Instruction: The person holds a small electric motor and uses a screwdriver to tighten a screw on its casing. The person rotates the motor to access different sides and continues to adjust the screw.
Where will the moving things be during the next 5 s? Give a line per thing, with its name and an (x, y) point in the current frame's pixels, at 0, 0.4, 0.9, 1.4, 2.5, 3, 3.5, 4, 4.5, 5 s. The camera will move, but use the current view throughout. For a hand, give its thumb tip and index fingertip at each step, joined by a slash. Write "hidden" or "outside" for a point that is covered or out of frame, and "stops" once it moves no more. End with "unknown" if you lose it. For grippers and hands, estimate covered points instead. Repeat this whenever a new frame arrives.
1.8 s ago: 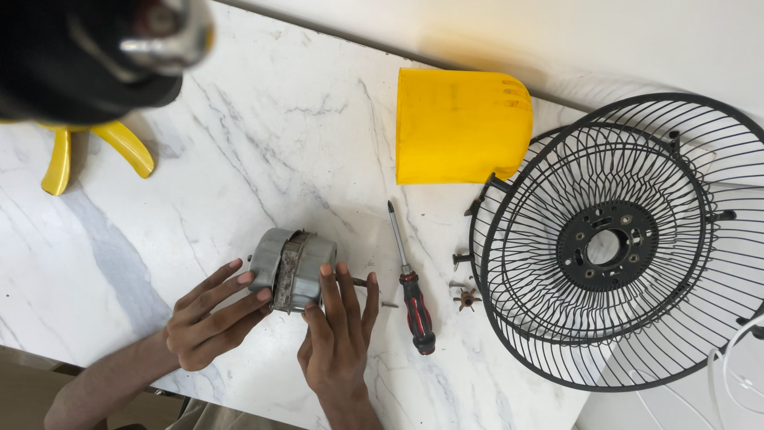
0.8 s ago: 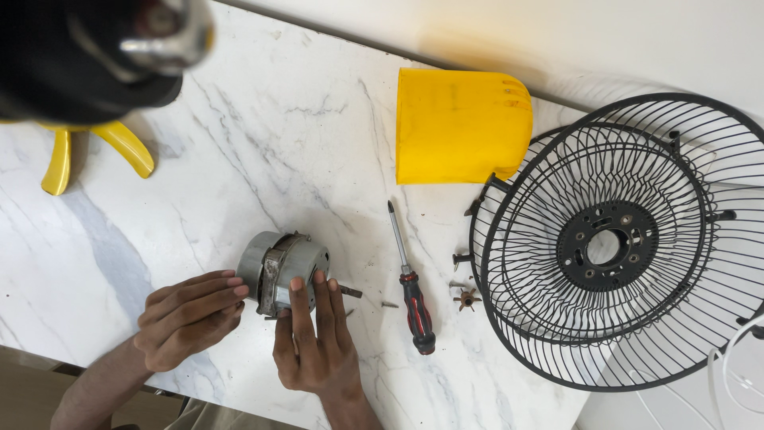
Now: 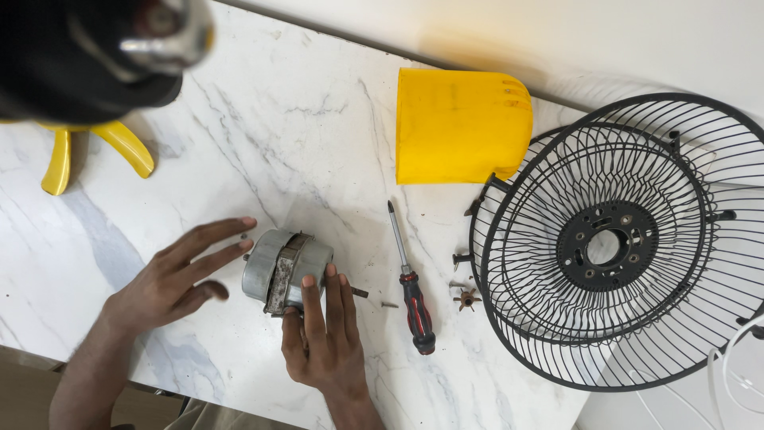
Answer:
grey metal electric motor: (288, 272) (288, 272) (287, 272) (279, 278) (276, 280) (277, 281) (274, 281) (264, 282) (256, 292) (256, 308)
long metal bolt: (277, 315) (339, 272) stops
left hand: (237, 293)/(253, 243) (269, 313)/(262, 240) (275, 309)/(261, 240) (267, 337)/(257, 260) (289, 321)/(263, 301) (294, 305)/(280, 294) (280, 317)/(268, 292) (262, 317)/(255, 293) (246, 328)/(244, 301) (236, 366)/(236, 296)
right hand: (289, 312)/(297, 310) (268, 324)/(277, 323) (267, 331)/(278, 329) (288, 324)/(284, 319) (285, 313)/(280, 308) (293, 314)/(294, 307) (345, 279)/(350, 283) (326, 297)/(343, 288) (255, 340)/(305, 271) (266, 356)/(295, 299)

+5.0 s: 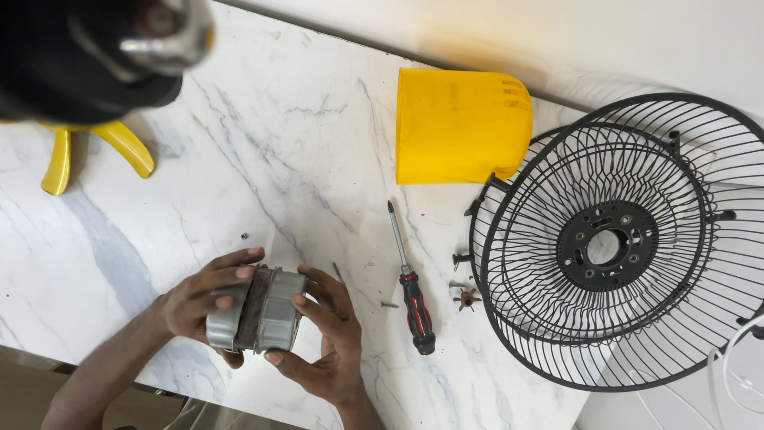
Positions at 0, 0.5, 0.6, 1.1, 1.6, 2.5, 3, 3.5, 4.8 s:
grey metal electric motor: (255, 309) (259, 314) (259, 314) (264, 309) (262, 308) (277, 297) (264, 310) (262, 279) (270, 276)
long metal bolt: (337, 272) (337, 272) (337, 272) (337, 272) (337, 272) (337, 272) (337, 272) hidden (268, 318)
left hand: (235, 367)/(235, 297) (247, 363)/(233, 305) (241, 363)/(232, 303) (237, 366)/(246, 293) (270, 352)/(228, 291) (268, 337)/(243, 273) (245, 334)/(264, 268) (261, 311)/(241, 245) (274, 330)/(262, 284)
right hand: (265, 357)/(295, 300) (248, 365)/(272, 316) (246, 366)/(271, 316) (246, 358)/(268, 321) (259, 347)/(260, 327) (264, 325)/(317, 277) (251, 355)/(274, 289) (307, 294)/(327, 261) (268, 330)/(271, 326)

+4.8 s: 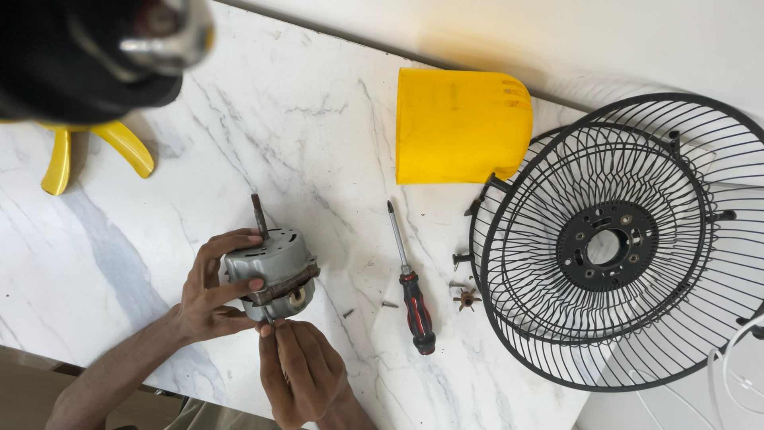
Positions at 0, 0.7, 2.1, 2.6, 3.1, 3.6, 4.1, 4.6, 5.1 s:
grey metal electric motor: (270, 275) (279, 282) (275, 284) (263, 270) (249, 238) (248, 229) (252, 234) (256, 256) (272, 293)
left hand: (274, 328)/(262, 283) (285, 329)/(277, 304) (242, 328)/(250, 315) (230, 303)/(223, 281) (212, 253)/(203, 228) (215, 242)/(202, 213) (224, 246)/(206, 223) (218, 258)/(219, 240) (233, 300)/(240, 288)
right hand: (268, 328)/(270, 324) (265, 336)/(312, 300) (242, 324)/(255, 317) (216, 331)/(218, 322) (243, 289)/(257, 288) (258, 301)/(257, 282) (301, 305)/(287, 297) (295, 313)/(284, 309) (280, 316)/(268, 305)

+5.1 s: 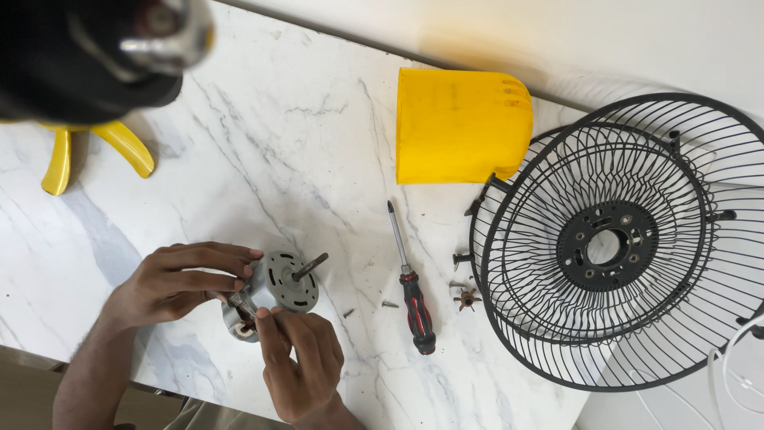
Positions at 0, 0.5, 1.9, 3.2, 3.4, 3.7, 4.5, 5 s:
grey metal electric motor: (271, 293) (274, 307) (274, 306) (273, 313) stops
left hand: (232, 299)/(239, 288) (241, 312)/(244, 310) (241, 307)/(242, 305) (237, 308)/(251, 310) stops
right hand: (279, 316)/(267, 305) (261, 317)/(260, 302) (261, 316)/(251, 292) (268, 325)/(265, 302) (264, 320)/(266, 301) (264, 316)/(267, 302) (269, 319)/(266, 301) (261, 317)/(269, 302)

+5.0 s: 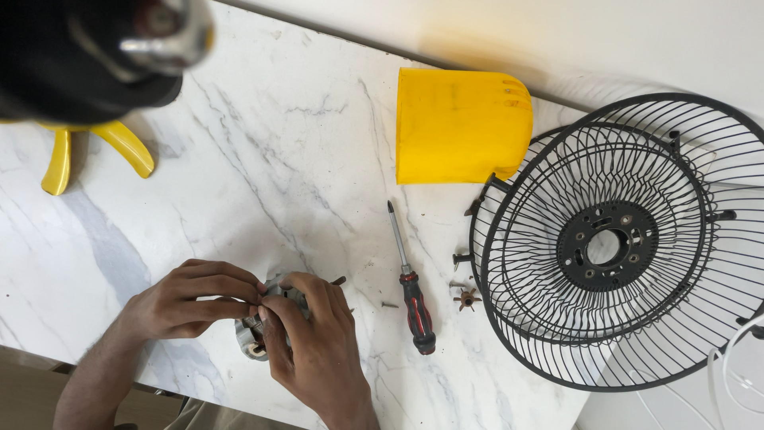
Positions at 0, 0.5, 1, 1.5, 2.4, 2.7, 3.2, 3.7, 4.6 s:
grey metal electric motor: (273, 314) (273, 314) (277, 314) (288, 307) (284, 269) stops
left hand: (233, 310)/(249, 311) (233, 308)/(249, 309) (247, 320)/(252, 314) (248, 324)/(237, 304) (281, 314)/(245, 306) (271, 322)/(243, 310) (265, 307)/(243, 316) stops
right hand: (262, 317)/(269, 302) (265, 315)/(266, 295) (235, 373)/(290, 307) (283, 346)/(268, 311) (284, 321)/(286, 300) (294, 323)/(295, 304) (295, 317)/(300, 305) (294, 314)/(296, 300) (291, 313)/(293, 301)

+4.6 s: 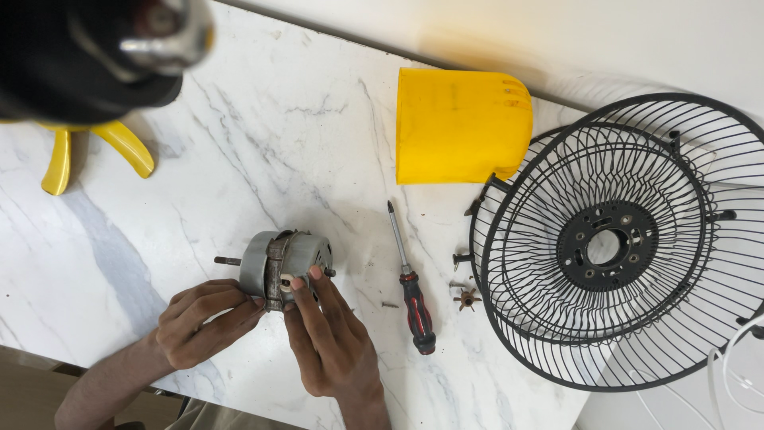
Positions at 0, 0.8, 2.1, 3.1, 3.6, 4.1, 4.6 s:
grey metal electric motor: (284, 270) (287, 271) (288, 270) (224, 229) stops
red and black screwdriver: (411, 284) (411, 284) (362, 316) (270, 307) (318, 299) (323, 289) (320, 291)
left hand: (263, 307)/(255, 304) (267, 303)/(260, 305) (264, 302)/(255, 305) (202, 260)/(184, 255) stops
right hand: (292, 315)/(293, 302) (337, 303)/(331, 283) (365, 327)/(380, 295) (256, 309)/(264, 289) (343, 306)/(332, 284) (337, 298)/(336, 276) (334, 300)/(332, 279)

